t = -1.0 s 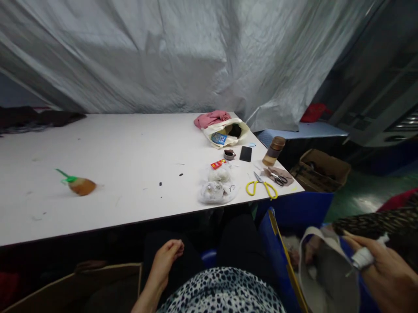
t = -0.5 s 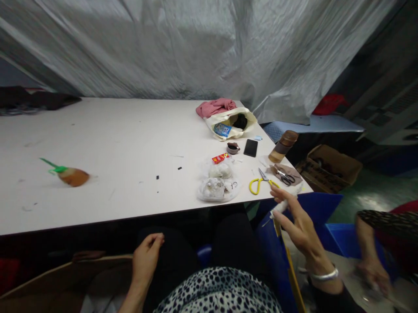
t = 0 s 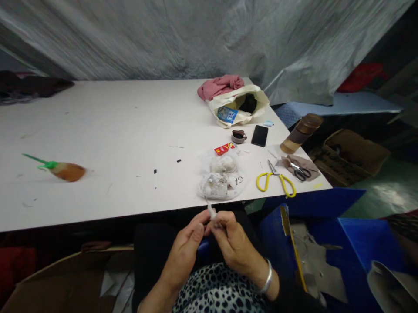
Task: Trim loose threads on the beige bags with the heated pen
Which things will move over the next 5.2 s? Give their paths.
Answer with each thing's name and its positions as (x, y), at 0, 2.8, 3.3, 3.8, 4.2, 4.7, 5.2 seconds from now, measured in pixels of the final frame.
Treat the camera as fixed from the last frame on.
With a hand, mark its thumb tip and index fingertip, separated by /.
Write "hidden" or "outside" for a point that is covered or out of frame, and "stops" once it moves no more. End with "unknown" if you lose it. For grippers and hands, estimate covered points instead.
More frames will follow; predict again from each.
white heated pen: (213, 214) hidden (216, 235) (196, 249) (155, 301) (157, 289) (171, 265)
black-handled scissors: (297, 169) (308, 165) (302, 166) (273, 188) (206, 251) (188, 249) (185, 253)
small pinkish-brown cloth: (304, 166) (304, 166) (297, 166) (262, 207) (205, 296) (191, 278) hidden
right hand: (215, 229)/(209, 222) (308, 166)/(303, 166) (303, 167)/(300, 170) (276, 196)/(272, 189) (209, 257)/(208, 261) (188, 259)/(192, 262) (189, 259)/(196, 261)

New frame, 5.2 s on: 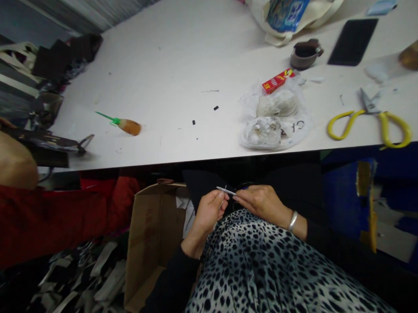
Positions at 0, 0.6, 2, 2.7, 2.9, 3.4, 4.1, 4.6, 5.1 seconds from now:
white heated pen: (221, 200) (220, 201) (221, 208) (225, 200) (225, 200) (224, 198) (226, 197) (226, 194) (228, 193)
black-handled scissors: (231, 193) (237, 189) (243, 186) (238, 194) (238, 192) (240, 186) (245, 186) (244, 182) (238, 192)
right hand: (235, 198)/(242, 201) (240, 192)/(246, 197) (244, 188)/(247, 193) (240, 200)/(245, 201) (240, 198)/(247, 200) (243, 191)/(249, 195) (244, 191)/(249, 194) (246, 188)/(250, 192) (244, 192)/(247, 195)

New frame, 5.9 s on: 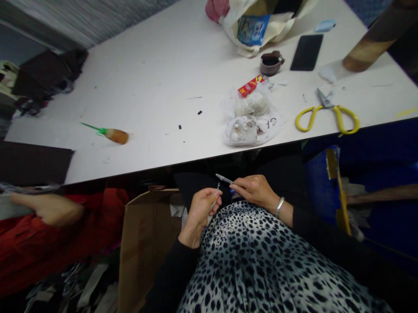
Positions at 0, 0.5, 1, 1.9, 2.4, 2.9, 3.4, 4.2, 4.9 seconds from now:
white heated pen: (215, 199) (214, 194) (213, 200) (214, 194) (215, 190) (213, 191) (214, 199) (210, 212) (211, 208)
black-handled scissors: (230, 182) (229, 180) (231, 178) (236, 175) (233, 176) (231, 183) (240, 174) (230, 181) (231, 180)
right hand: (230, 186)/(234, 190) (230, 185)/(235, 189) (232, 180)/(236, 185) (234, 180)/(238, 184) (234, 179)/(238, 184) (233, 187)/(236, 191) (237, 178)/(240, 183) (231, 184)/(234, 188) (232, 183)/(235, 188)

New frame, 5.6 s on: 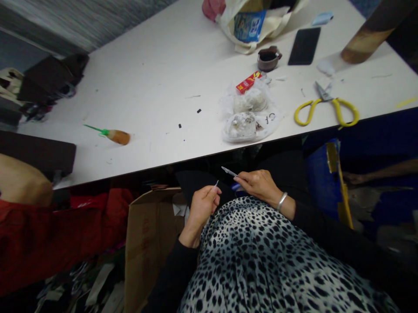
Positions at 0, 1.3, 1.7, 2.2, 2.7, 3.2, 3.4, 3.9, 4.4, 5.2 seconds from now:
white heated pen: (214, 191) (214, 206) (212, 206) (217, 191) (218, 191) (216, 189) (216, 191) (216, 189) stops
black-handled scissors: (234, 175) (236, 171) (235, 174) (228, 184) (237, 171) (228, 181) (240, 168) (235, 174) (229, 183) (233, 176)
left hand: (219, 186)/(221, 193) (223, 188)/(223, 196) (222, 185)/(221, 189) (220, 186)/(222, 190) (222, 188)/(223, 192) (222, 186)/(222, 191) (220, 188)/(222, 192) (223, 189)/(220, 188) (218, 187)/(218, 189) (219, 185)/(221, 184)
right hand: (234, 179)/(239, 183) (234, 178)/(239, 183) (236, 177)/(240, 183) (231, 187)/(238, 190) (237, 177)/(242, 181) (232, 181)/(238, 184) (239, 173)/(243, 177) (237, 179)/(241, 183) (233, 184)/(240, 187) (235, 181)/(238, 184)

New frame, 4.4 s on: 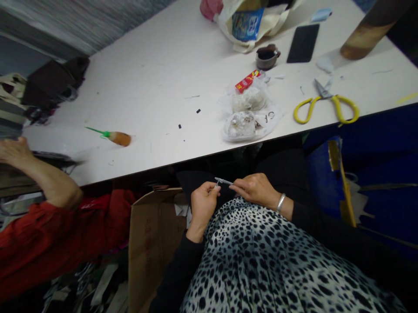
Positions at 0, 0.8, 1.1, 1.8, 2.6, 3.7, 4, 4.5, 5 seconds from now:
white heated pen: (216, 189) (217, 187) (217, 187) (215, 202) (217, 187) (213, 209) (211, 204) stops
black-handled scissors: (229, 183) (234, 177) (231, 182) (234, 175) (233, 178) (235, 173) (235, 173) (229, 185) (230, 182)

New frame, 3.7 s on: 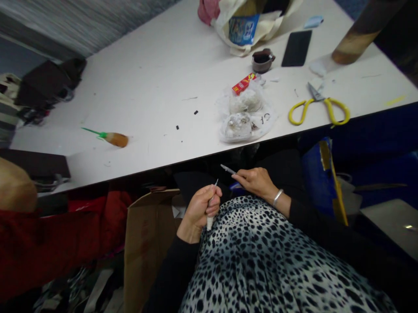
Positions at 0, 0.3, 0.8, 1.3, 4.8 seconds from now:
white heated pen: (211, 209) (209, 204) (211, 206) (211, 205) (211, 179)
black-handled scissors: (233, 173) (233, 173) (227, 185) (228, 182) (378, 51)
left hand: (219, 185)/(219, 193) (217, 183)/(215, 188) (220, 185)/(220, 189) (220, 184)/(219, 188) (214, 164)/(212, 167)
right hand: (233, 177)/(239, 183) (233, 177)/(239, 184) (229, 187)/(237, 189) (229, 184)/(235, 188) (273, 130)/(275, 135)

